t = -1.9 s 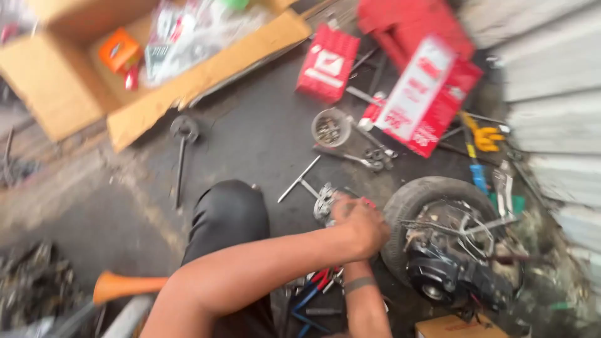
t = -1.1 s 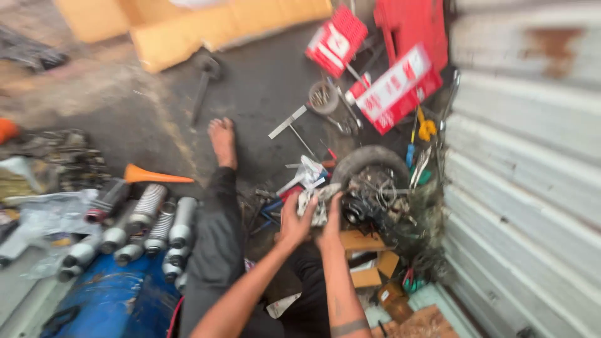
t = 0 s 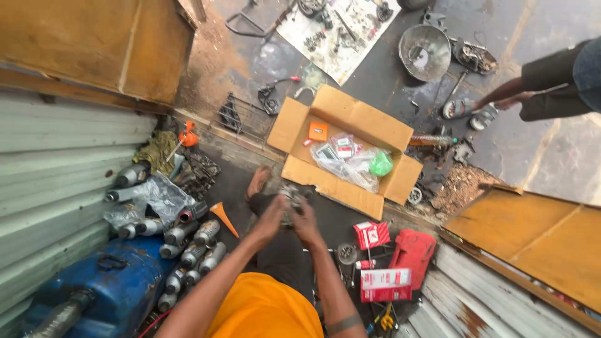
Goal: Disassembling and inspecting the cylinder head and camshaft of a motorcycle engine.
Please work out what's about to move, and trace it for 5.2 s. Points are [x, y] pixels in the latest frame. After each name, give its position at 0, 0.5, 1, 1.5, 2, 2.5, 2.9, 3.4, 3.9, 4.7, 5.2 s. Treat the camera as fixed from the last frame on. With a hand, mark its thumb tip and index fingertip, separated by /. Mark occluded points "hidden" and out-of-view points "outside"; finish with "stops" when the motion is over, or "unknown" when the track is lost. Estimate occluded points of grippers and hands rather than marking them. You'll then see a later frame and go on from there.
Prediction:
ribbed metal valve cover holding bolts: [311, 5] [311, 5] [311, 5] [311, 5] outside outside outside outside stops
left hand: [275, 198]/[279, 193] [185, 113]/[175, 111] [202, 24]/[194, 28] outside outside outside outside outside outside outside outside
right hand: [294, 204]/[292, 196] [334, 248]/[339, 255] [351, 112]/[350, 115] [322, 2]/[323, 8] outside outside [353, 12]/[350, 12] outside outside outside outside

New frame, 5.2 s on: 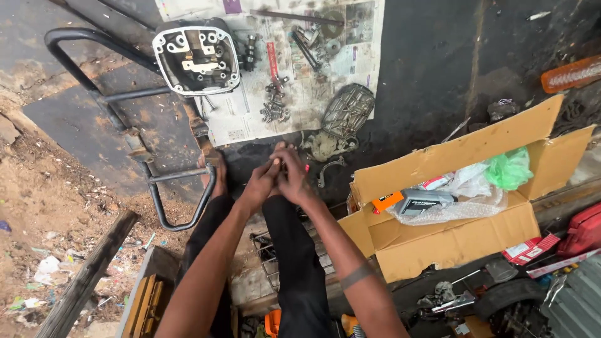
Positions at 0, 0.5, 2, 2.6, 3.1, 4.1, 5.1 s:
motorcycle cylinder head: [196, 59] [196, 59] [196, 59] [209, 73] [213, 67] [205, 97] [205, 97]
steel camshaft: [250, 53] [250, 53] [250, 53] [250, 53] [250, 53] [291, 67] [269, 79]
dark coil valve spring: [299, 165] [304, 135] [327, 51] [322, 78] [319, 84] hidden hidden
dark coil valve spring: [299, 165] [304, 135] hidden hidden hidden hidden hidden
black tubular crash guard: [155, 131] [148, 99] [93, 105] stops
left hand: [272, 157]/[281, 148] [210, 141]/[203, 136] [313, 49]/[312, 34] [227, 97]/[242, 23] [242, 86]/[239, 4] [254, 89]/[274, 75] [242, 57]/[263, 41]
right hand: [281, 172]/[276, 155] [288, 135]/[292, 130] [316, 67]/[323, 70] [315, 85]/[322, 74] [313, 89]/[320, 75] [299, 74]/[297, 67] [286, 89]/[293, 61]

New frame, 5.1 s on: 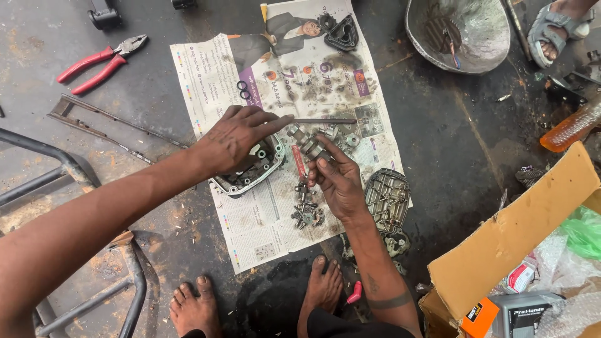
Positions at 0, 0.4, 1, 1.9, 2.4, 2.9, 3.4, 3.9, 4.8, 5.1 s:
steel camshaft: [308, 144] [305, 161] [374, 296] [332, 165] [313, 151] [302, 150] [304, 150] [298, 145] [287, 141] [286, 137]
left hand: [263, 149]/[291, 115] [285, 156]/[299, 137] [331, 301]/[358, 249] [324, 149]/[308, 132] [307, 145]/[296, 133] [299, 126]/[284, 132] [300, 119]/[285, 134] [288, 108]/[277, 129] [279, 100]/[270, 122] [279, 100]/[271, 122]
right hand: [321, 162]/[318, 138] [312, 182]/[317, 150] [380, 283]/[386, 252] [357, 176]/[346, 155] [333, 144]/[312, 145] [324, 142]/[295, 146] [313, 152]/[303, 130] [306, 151]/[298, 129] [309, 139]/[297, 128] [304, 141]/[289, 127]

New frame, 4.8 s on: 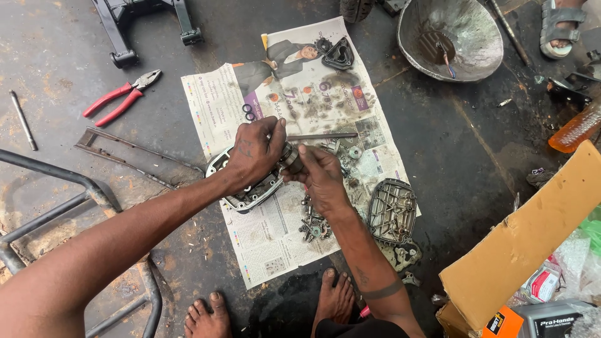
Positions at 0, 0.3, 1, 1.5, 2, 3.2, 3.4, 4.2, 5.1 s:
steel camshaft: [290, 158] [289, 154] [289, 151] [284, 151] [299, 154] [292, 162] [290, 162] [289, 166] [279, 210]
left hand: [281, 121]/[274, 141] [281, 121]/[275, 141] [278, 116]/[273, 139] [275, 116]/[271, 139] [282, 142]/[282, 140] [276, 161]/[283, 154] [274, 162]/[284, 154] [276, 158]/[283, 154] [251, 143]/[238, 152]
right hand: [311, 156]/[300, 147] [306, 157]/[292, 146] [311, 150]/[291, 147] [302, 148]/[287, 151] [320, 158]/[308, 157] [301, 179]/[304, 159] [299, 180]/[304, 160] [308, 176]/[305, 165] [288, 220]/[284, 217]

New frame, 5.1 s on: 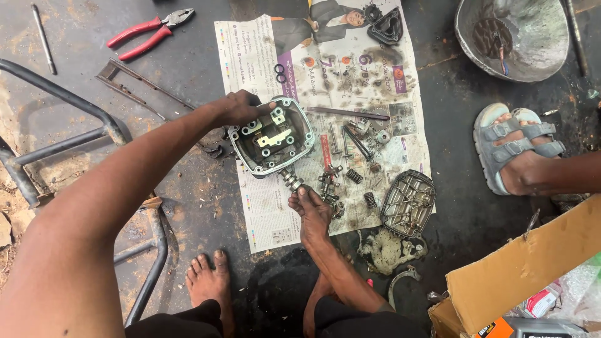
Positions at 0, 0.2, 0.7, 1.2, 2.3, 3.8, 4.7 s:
steel camshaft: [293, 181] [296, 176] [284, 159] [276, 154] [274, 156] [272, 159] [276, 155]
left hand: [276, 106]/[260, 113] [281, 110]/[265, 110] [269, 149]/[269, 124] [269, 161]/[268, 137] [259, 161]/[260, 141] [270, 171]/[266, 173] [272, 188]/[247, 115]
right hand: [301, 193]/[298, 190] [300, 187]/[297, 184] [289, 173]/[286, 171] [283, 168]/[277, 160] [281, 161]/[276, 163] [270, 158]/[267, 157] [292, 159]/[310, 148]

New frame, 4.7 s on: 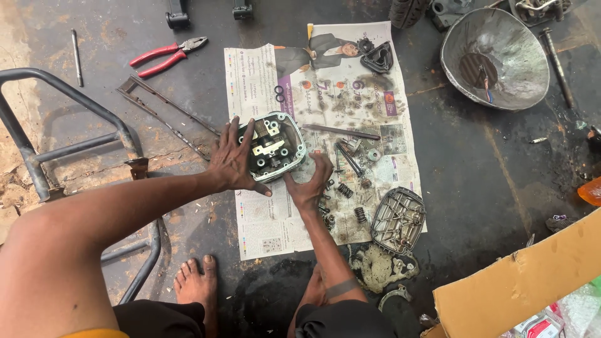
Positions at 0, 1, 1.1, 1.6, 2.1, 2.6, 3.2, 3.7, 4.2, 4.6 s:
motorcycle cylinder head: [269, 147] [261, 135] [259, 133] [255, 130] [264, 133] [274, 140] stops
steel camshaft: [273, 160] [262, 146] [261, 145] [255, 140] [272, 146] [280, 152] [271, 149] stops
left hand: [267, 191]/[249, 120] [243, 170]/[240, 108] [242, 169]/[239, 107] [238, 164]/[235, 107] [254, 168]/[236, 115] [265, 180]/[245, 119] [264, 176]/[245, 117] stops
right hand: [289, 166]/[306, 156] [265, 164]/[277, 155] [265, 165]/[269, 160] [254, 167]/[258, 160] [276, 165]/[277, 160] [273, 165]/[278, 163] [270, 154]/[275, 152] stops

